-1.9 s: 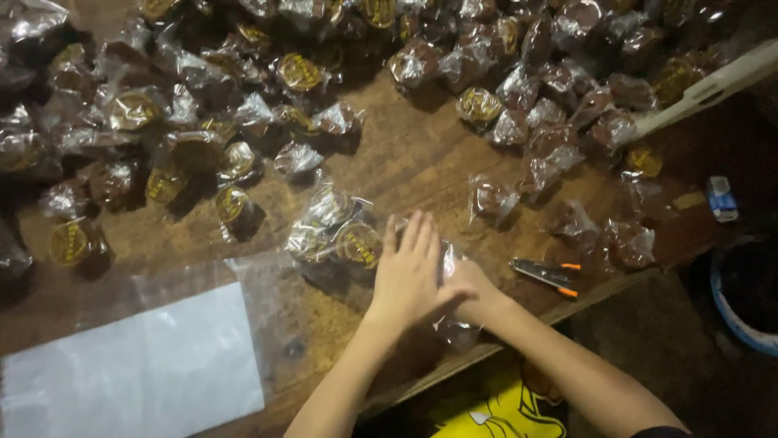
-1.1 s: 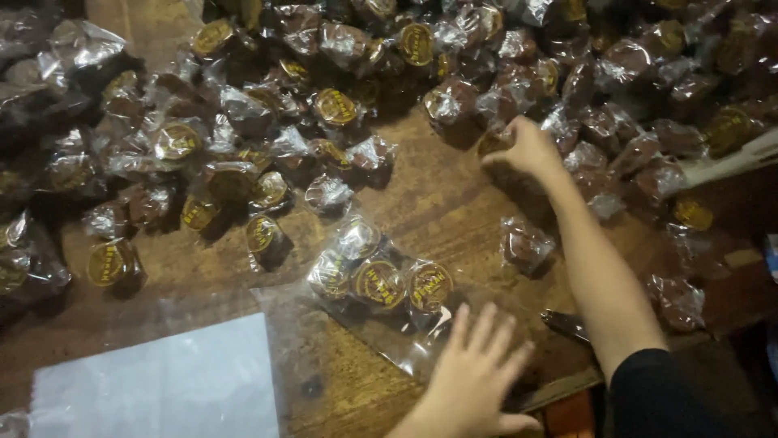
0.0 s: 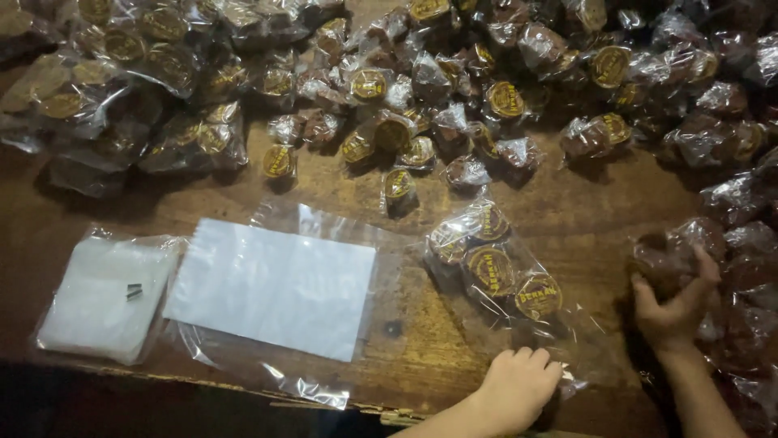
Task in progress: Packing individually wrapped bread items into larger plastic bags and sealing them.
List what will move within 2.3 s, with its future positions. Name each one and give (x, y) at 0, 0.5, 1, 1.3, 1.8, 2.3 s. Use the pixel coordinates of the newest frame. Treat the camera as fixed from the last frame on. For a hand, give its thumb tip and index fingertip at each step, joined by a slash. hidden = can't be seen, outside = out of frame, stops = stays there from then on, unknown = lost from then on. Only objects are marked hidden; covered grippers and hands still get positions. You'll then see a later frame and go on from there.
wrapped bread with yellow label: (663, 259) (646, 269) outside outside (572, 388) (511, 341)
left hand: (538, 387)/(545, 378) (533, 384)/(553, 369) (554, 369)/(562, 365) (540, 371)/(541, 366) (546, 371)/(559, 349) (511, 413)/(504, 416)
right hand: (643, 282)/(695, 245) (640, 287)/(659, 262) outside/(588, 409) (673, 435)/(590, 410) (586, 362)/(553, 356) (515, 349)/(541, 341)

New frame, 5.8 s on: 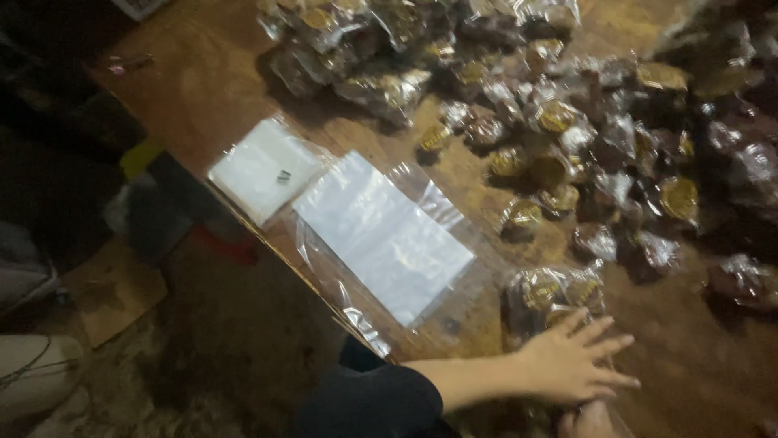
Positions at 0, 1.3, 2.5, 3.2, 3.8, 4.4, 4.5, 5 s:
clear plastic bag of breads: (557, 310) (555, 331) (605, 380) (596, 360) (582, 379) (616, 393) (613, 389) (602, 405)
left hand: (615, 393)/(642, 376) (564, 384)/(593, 372) (610, 357)/(603, 353) (690, 336)/(676, 333) (608, 372)/(609, 359) (608, 370)/(644, 357) (590, 366)/(638, 373) (580, 390)/(594, 390)
right hand: (570, 414)/(595, 390) outside/(600, 402) (679, 397)/(676, 398) (597, 366)/(612, 360) (614, 399)/(619, 381) (646, 412)/(641, 390) (629, 407)/(642, 382) (619, 414)/(628, 419)

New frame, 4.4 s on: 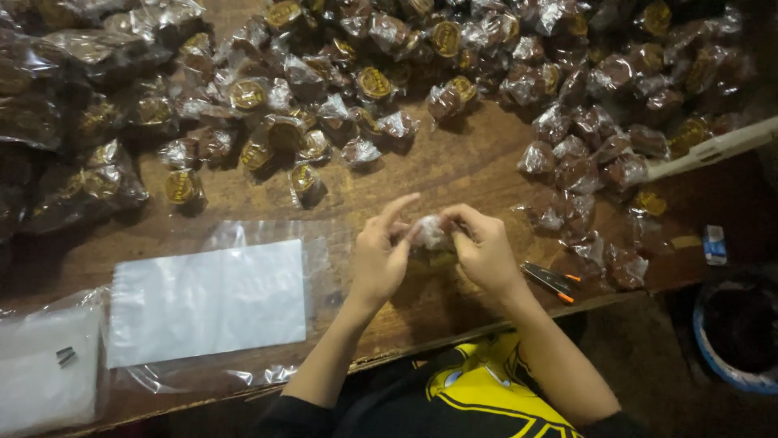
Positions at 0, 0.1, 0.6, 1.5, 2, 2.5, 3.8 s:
clear plastic bag of breads: (428, 241) (423, 241) (432, 254) (432, 254) (447, 250) (453, 266) (444, 274)
metal stapler with orange tips: (551, 281) (551, 281) (551, 281) (551, 281) (539, 276) (476, 255) (458, 263)
left hand: (413, 233)/(418, 207) (406, 240)/(424, 218) (420, 258)/(422, 250) (421, 257)/(420, 247) (432, 255)/(424, 255) (443, 262)/(432, 267) (447, 303)/(429, 281)
right hand: (451, 234)/(435, 226) (438, 241)/(428, 221) (441, 250)/(446, 247) (449, 251)/(453, 246) (524, 292)/(544, 268) (496, 258)/(486, 256) (454, 251)/(447, 270)

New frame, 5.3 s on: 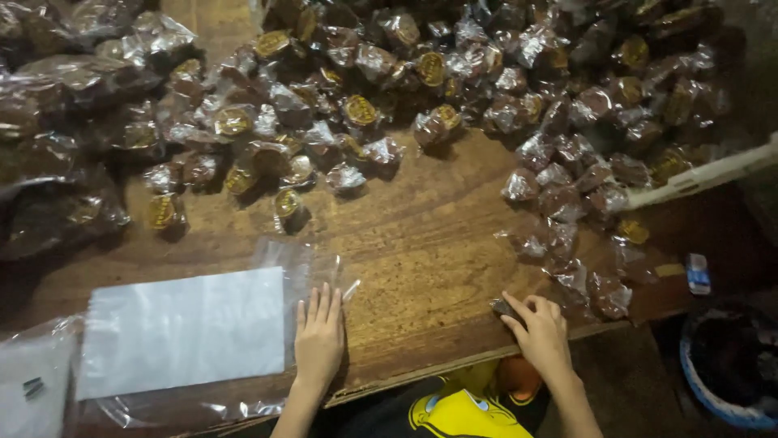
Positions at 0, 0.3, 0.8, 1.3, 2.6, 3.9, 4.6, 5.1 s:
metal stapler with orange tips: (507, 309) (525, 322) stops
clear plastic bag: (310, 286) (296, 281) (292, 274) (288, 275) (290, 277) (308, 298) (318, 301) (318, 283)
wrapped bread with yellow label: hidden hidden hidden hidden hidden (463, 237) (445, 209) (407, 221)
left hand: (338, 318)/(336, 291) (368, 320)/(359, 286) (365, 317)/(358, 282) (366, 318)/(357, 282) (360, 311)/(358, 291) (323, 346)/(326, 310) (340, 348)/(326, 355) (347, 323)/(344, 311)
right hand: (506, 318)/(506, 294) (580, 241)/(611, 235) (583, 232)/(615, 221) (583, 210)/(601, 213) (634, 90)/(657, 79) (469, 258)/(467, 227) (435, 211)/(444, 201) (401, 241)/(401, 208)

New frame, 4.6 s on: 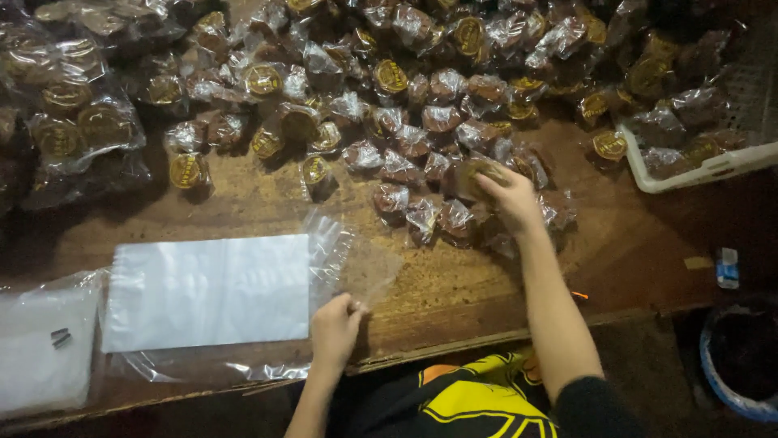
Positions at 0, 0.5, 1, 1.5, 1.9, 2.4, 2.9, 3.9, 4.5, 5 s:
clear plastic bag: (346, 265) (347, 247) (357, 252) (354, 257) (359, 256) (360, 253) (367, 243) (368, 233) (373, 229) (389, 235)
wrapped bread with yellow label: (483, 180) (442, 190) (444, 218) (453, 267) (433, 310) (432, 317) (408, 282) (387, 264) (376, 261) (376, 264)
left hand: (366, 312)/(353, 318) (375, 288)/(372, 276) (378, 309)/(385, 303) (393, 293)/(394, 293) (396, 304)/(412, 268) (402, 290)/(391, 282) (397, 298)/(407, 266) (326, 197)/(310, 181) (376, 257)/(359, 235) (384, 256)/(355, 233)
right hand: (473, 181)/(482, 173) (434, 210)/(437, 177) (432, 240)/(427, 224) (454, 280)/(437, 262) (435, 288)/(407, 278) (441, 287)/(398, 290) (417, 274)/(414, 259) (386, 269)/(388, 245) (389, 266)/(378, 241) (504, 228)/(504, 219)

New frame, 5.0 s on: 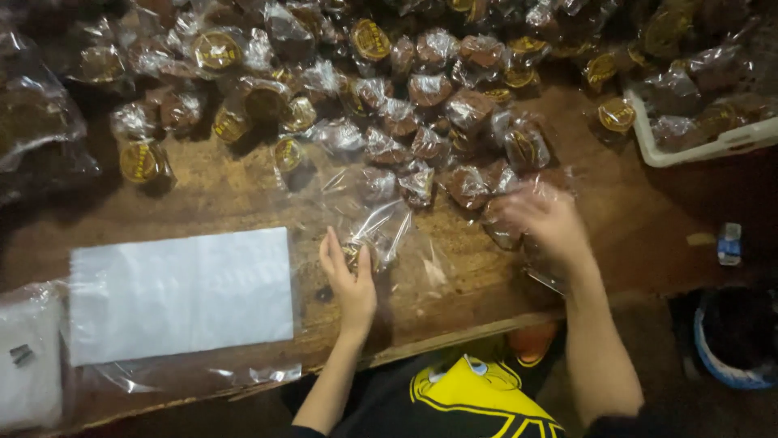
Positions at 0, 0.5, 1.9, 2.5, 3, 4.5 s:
clear plastic bag: (371, 225) (362, 220) (375, 207) (379, 212) (364, 220) (375, 237)
wrapped bread with yellow label: (359, 255) (367, 252) (380, 239) (384, 242) (384, 242) (386, 258)
wrapped bread with yellow label: (467, 186) (467, 186) (475, 236) (478, 329) (435, 271) (395, 221)
wrapped brown bread: (524, 144) (557, 129) (533, 118) stops
left hand: (366, 249)/(333, 225) (375, 263)/(338, 235) (424, 298)/(431, 260) (411, 299)/(408, 298) (434, 295)/(426, 291) (387, 228)/(389, 196)
right hand: (496, 216)/(497, 205) (531, 148)/(568, 118) (471, 255)/(459, 233) (494, 326)/(448, 309) (426, 275)/(445, 250) (414, 275)/(419, 263)

